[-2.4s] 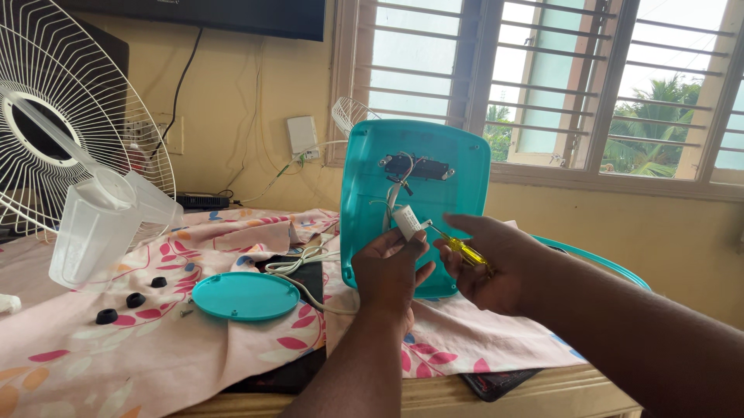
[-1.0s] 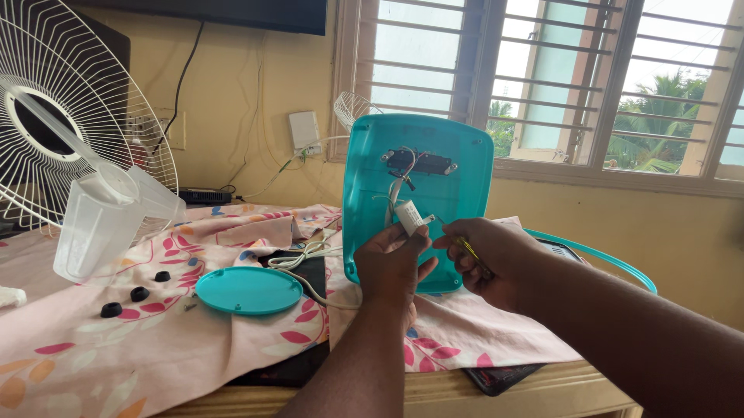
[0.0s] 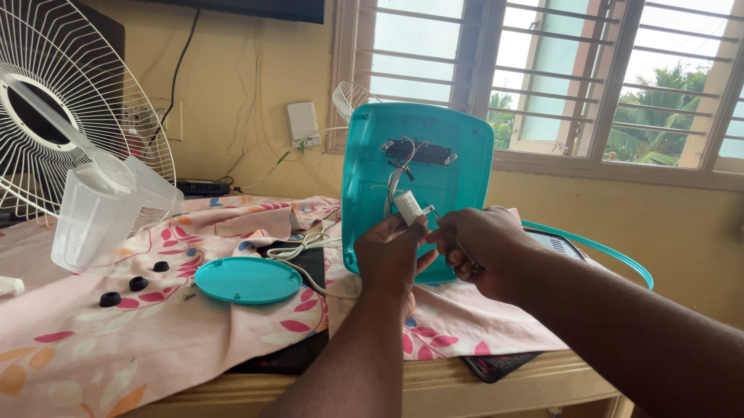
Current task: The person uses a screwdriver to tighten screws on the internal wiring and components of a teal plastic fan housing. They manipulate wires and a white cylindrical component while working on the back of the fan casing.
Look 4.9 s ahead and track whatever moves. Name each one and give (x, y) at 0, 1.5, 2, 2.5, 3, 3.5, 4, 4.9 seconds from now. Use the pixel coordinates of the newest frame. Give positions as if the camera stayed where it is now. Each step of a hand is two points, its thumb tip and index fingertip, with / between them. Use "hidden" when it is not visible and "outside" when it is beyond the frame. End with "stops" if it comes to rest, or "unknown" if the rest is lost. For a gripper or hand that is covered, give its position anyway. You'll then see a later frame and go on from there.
yellow-handled screwdriver: (458, 242) (450, 231) (453, 240) (458, 241) (491, 221) (455, 223) (453, 224) (447, 219)
right hand: (440, 222)/(433, 237) (442, 237)/(444, 250) (454, 226)/(434, 235) (465, 243)/(440, 251) (488, 231)/(494, 207) (458, 248)/(467, 220) (446, 243)/(469, 226) (449, 210)/(464, 207)

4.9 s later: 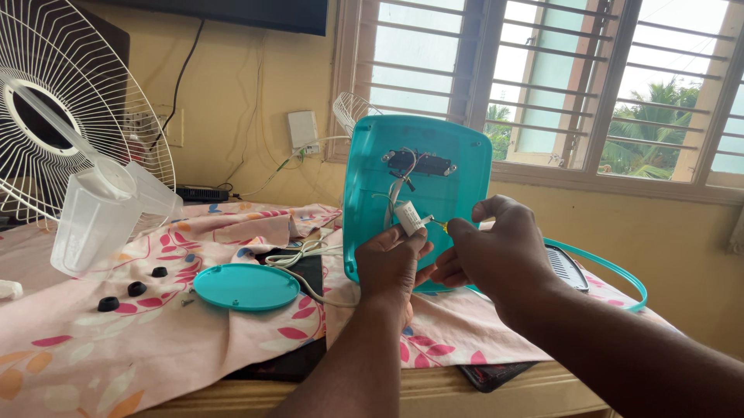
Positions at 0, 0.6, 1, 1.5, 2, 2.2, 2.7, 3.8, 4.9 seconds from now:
right hand: (448, 219)/(463, 216) (439, 246)/(448, 270) (438, 244)/(450, 271) (461, 217)/(444, 229) (444, 237)/(452, 263) (444, 235)/(443, 252) (458, 236)/(447, 228) (449, 229)/(451, 247) (445, 229)/(444, 243)

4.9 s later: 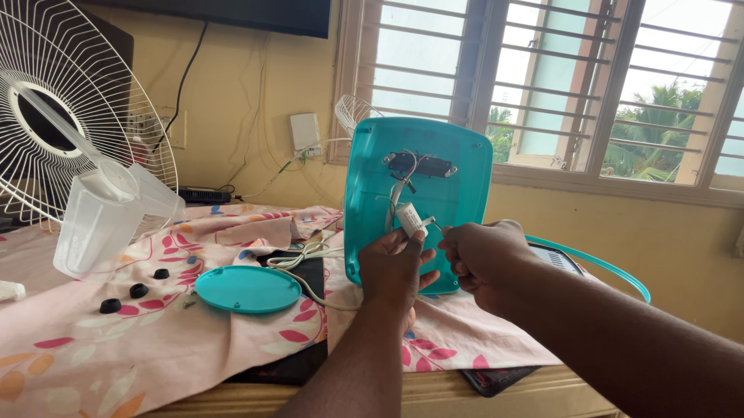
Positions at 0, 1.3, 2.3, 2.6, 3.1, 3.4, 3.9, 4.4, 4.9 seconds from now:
yellow-handled screwdriver: (444, 233) (441, 232) (468, 245) (459, 245) (453, 241) (448, 240) (445, 239) (445, 241) (451, 240)
right hand: (447, 233)/(446, 247) (444, 227)/(442, 233) (465, 254)/(482, 242) (457, 255)/(487, 264) (454, 255)/(475, 258) (452, 255)/(465, 258) (449, 241)/(450, 256) (447, 244)/(445, 251) (465, 233)/(453, 242)

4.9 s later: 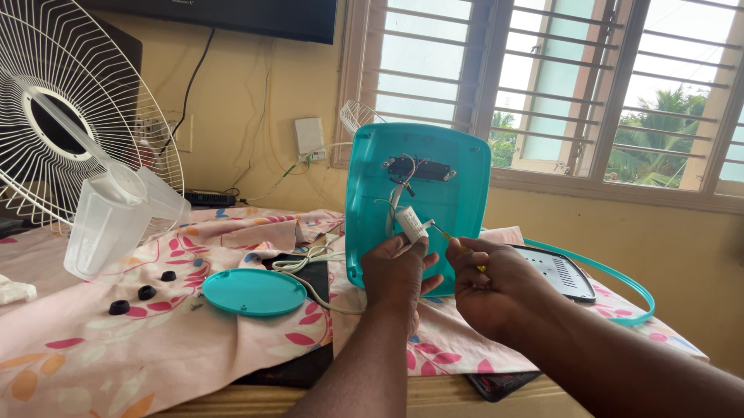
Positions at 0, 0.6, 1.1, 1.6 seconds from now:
yellow-handled screwdriver: (455, 243) (473, 238) (453, 242) (454, 241)
left hand: (424, 238)/(424, 232) (424, 239)/(422, 232) (422, 238)/(420, 233) (410, 224)/(390, 228)
right hand: (468, 236)/(456, 245) (485, 240)/(489, 249) (456, 245)/(470, 265) (460, 244)/(470, 259)

